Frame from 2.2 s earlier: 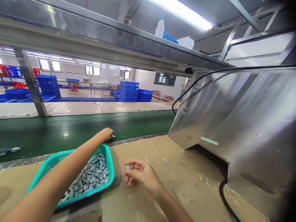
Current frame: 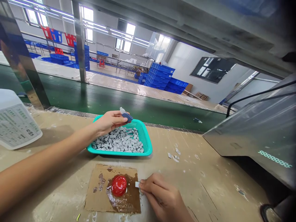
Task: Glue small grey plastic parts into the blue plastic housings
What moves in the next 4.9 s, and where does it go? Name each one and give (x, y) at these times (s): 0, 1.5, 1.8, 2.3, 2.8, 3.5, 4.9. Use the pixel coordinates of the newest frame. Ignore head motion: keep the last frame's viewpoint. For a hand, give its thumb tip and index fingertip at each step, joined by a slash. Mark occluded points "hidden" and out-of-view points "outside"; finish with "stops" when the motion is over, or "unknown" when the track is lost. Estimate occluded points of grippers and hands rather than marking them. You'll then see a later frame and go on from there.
blue housing with grey tip: (126, 115) (133, 114) (122, 114) (117, 113) (110, 106) (103, 103) hidden
small grey plastic part: (137, 184) (137, 118) hidden hidden hidden hidden hidden
left hand: (127, 119)/(129, 115) (138, 119)/(141, 114) (127, 110)/(132, 114) (122, 107)/(124, 112) (113, 107)/(117, 105) (107, 104)/(110, 102) unknown
right hand: (147, 186)/(139, 188) (138, 137)/(134, 122) (148, 131)/(142, 125) (137, 141)/(129, 142) (136, 140)/(130, 141) (139, 134)/(134, 129) unknown

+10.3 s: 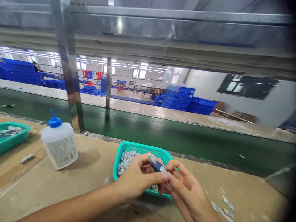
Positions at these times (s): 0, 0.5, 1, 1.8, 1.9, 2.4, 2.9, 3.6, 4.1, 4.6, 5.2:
blue housing with grey tip: (157, 165) hidden (151, 151) (146, 136) (134, 130) (127, 132) stops
blue housing with grey tip: (240, 157) (240, 157) (240, 157) (240, 157) (240, 157) (240, 157) (240, 157) (240, 157) (186, 147) (162, 142) (156, 143)
small grey plastic part: hidden hidden hidden hidden hidden (156, 166) (158, 164) (158, 167) outside outside outside
left hand: (170, 175)/(165, 171) (146, 148)/(149, 143) (154, 162)/(151, 158) (139, 140)/(138, 137) (129, 136)/(130, 130) (123, 127)/(122, 120) (159, 164)/(158, 166) (161, 164)/(159, 158) (174, 150)/(181, 146) (160, 144)/(158, 142) (152, 141)/(151, 139)
right hand: (165, 171)/(166, 172) (168, 170)/(166, 166) (163, 176)/(154, 174) (165, 171)/(158, 173) (164, 169)/(158, 173) (160, 165)/(154, 164) (160, 164)/(155, 163) (161, 168)/(156, 167) outside outside outside

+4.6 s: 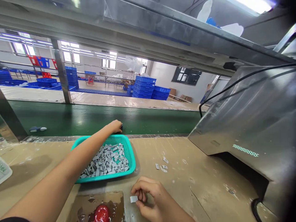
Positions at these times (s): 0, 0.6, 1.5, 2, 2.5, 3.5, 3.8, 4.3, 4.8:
blue housing with grey tip: (121, 127) (108, 128) (35, 136) (18, 128) (41, 131) (82, 147) (83, 150) (84, 152) (81, 150)
small grey plastic part: (134, 199) (125, 207) (119, 208) (118, 208) (117, 207) (111, 157) (109, 142) (104, 147) (102, 147)
left hand: (123, 129)/(121, 128) (114, 128)/(113, 127) (66, 122)/(68, 125) (54, 113)/(52, 119) (62, 118)/(67, 120) (94, 142)/(103, 136) (101, 151)/(101, 142) (102, 154)/(98, 146) (101, 152)/(98, 145)
right hand: (142, 201)/(133, 200) (132, 206)/(123, 208) (122, 208)/(121, 217) unknown

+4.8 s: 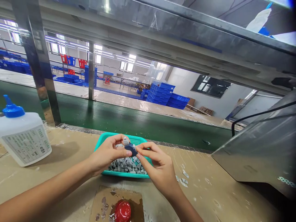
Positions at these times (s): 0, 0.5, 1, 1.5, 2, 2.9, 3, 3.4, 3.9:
blue housing with grey tip: (130, 147) (134, 152) (134, 156) (132, 158) (131, 162) (134, 161) (134, 161) (132, 148) (111, 116)
small grey plastic part: (135, 147) (138, 152) (138, 162) (136, 165) (135, 168) (134, 170) (135, 170) hidden hidden
left hand: (134, 152)/(130, 145) (138, 158)/(129, 148) (138, 162)/(144, 152) (135, 163)/(143, 155) (135, 168)/(142, 163) (138, 160)/(144, 156) (138, 158)/(144, 155) (132, 147)/(137, 150) (115, 120)/(114, 121)
right hand: (139, 154)/(132, 150) (140, 154)/(139, 158) (138, 158)/(132, 142) (137, 160)/(135, 143) (136, 163)/(135, 145) (134, 161)/(130, 145) (134, 159)/(131, 143) (148, 143)/(139, 135) (131, 160)/(128, 140)

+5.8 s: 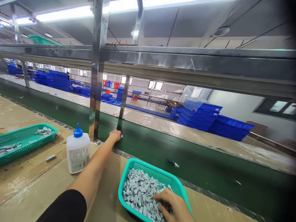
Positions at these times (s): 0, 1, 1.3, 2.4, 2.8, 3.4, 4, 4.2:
blue housing with grey tip: (121, 136) (118, 143) (118, 143) (118, 143) hidden hidden hidden hidden
blue housing with grey tip: (173, 163) (172, 181) (164, 183) (160, 192) (170, 205) (170, 202) (174, 207) (172, 209)
small grey plastic part: hidden hidden (180, 204) outside outside outside outside outside
left hand: (121, 137)/(120, 135) (189, 197)/(180, 190) (184, 203)/(177, 192) (165, 204)/(177, 195) (172, 215)/(178, 206) (172, 208)/(179, 205) (177, 211)/(184, 210) outside/(185, 219)
right hand: (160, 204)/(151, 201) (185, 196)/(185, 184) (181, 198)/(181, 187) outside outside outside outside outside

